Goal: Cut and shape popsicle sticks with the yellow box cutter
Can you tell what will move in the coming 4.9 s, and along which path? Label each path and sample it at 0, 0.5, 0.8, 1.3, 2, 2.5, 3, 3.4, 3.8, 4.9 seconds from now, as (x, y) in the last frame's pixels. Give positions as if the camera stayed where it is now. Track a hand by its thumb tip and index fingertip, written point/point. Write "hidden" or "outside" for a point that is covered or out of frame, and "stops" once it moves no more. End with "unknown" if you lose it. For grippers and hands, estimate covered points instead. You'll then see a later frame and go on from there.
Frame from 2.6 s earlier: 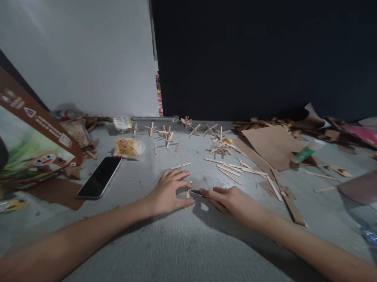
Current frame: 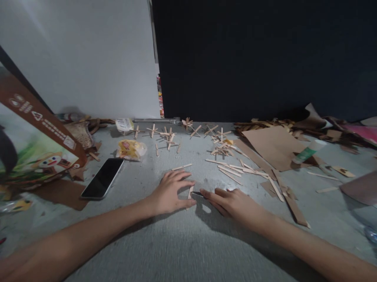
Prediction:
yellow box cutter: (204, 195) (203, 195) (203, 195) (204, 196) (205, 197) (208, 197) (209, 174) (198, 181) stops
wooden popsicle stick: (190, 193) (190, 193) (190, 193) (188, 193) (189, 192) (187, 183) (182, 177) (182, 177) (184, 177) (186, 177)
left hand: (197, 205)/(197, 185) (197, 204)/(196, 184) (197, 204)/(196, 185) (196, 202)/(194, 184) (193, 204)/(193, 182) (193, 191)/(191, 170) (191, 182)/(183, 165) (192, 185)/(184, 181) (193, 185)/(185, 185) (192, 183)/(184, 185)
right hand: (214, 201)/(199, 192) (213, 201)/(199, 192) (213, 201)/(198, 192) (217, 202)/(200, 193) (212, 202)/(201, 193) (210, 201)/(204, 194) (212, 174)/(204, 171) (199, 183)/(189, 178) (202, 182)/(189, 176) (202, 181)/(191, 174)

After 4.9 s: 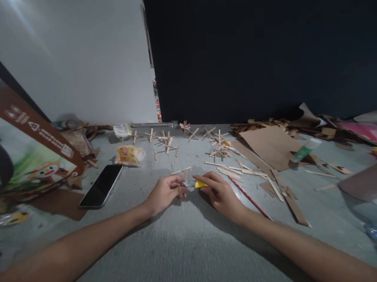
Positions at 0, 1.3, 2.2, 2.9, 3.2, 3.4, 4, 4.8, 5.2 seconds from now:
left hand: (192, 187)/(185, 189) (193, 188)/(185, 189) (190, 188)/(187, 196) (188, 190)/(184, 199) (187, 188)/(183, 197) (188, 189)/(183, 199) (190, 188)/(183, 197) (191, 186)/(186, 193) (191, 187)/(186, 194)

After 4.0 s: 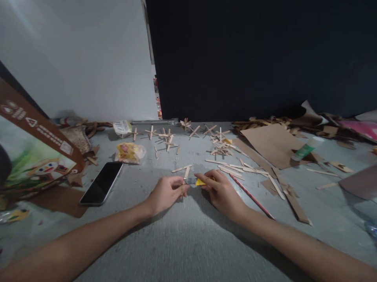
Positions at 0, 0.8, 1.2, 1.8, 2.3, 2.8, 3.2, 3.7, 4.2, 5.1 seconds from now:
left hand: (191, 186)/(184, 195) (192, 183)/(187, 191) (193, 185)/(187, 192) (193, 185)/(187, 193) (191, 188)/(188, 195) (186, 190)/(186, 196) (186, 192)/(187, 197) (187, 192)/(185, 199) (194, 189)/(186, 196) (193, 186)/(188, 172)

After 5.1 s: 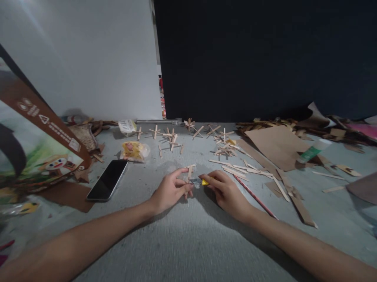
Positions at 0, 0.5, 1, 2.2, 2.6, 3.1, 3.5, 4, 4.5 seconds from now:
wooden popsicle stick: (188, 179) (189, 180) (189, 182) (189, 186) stops

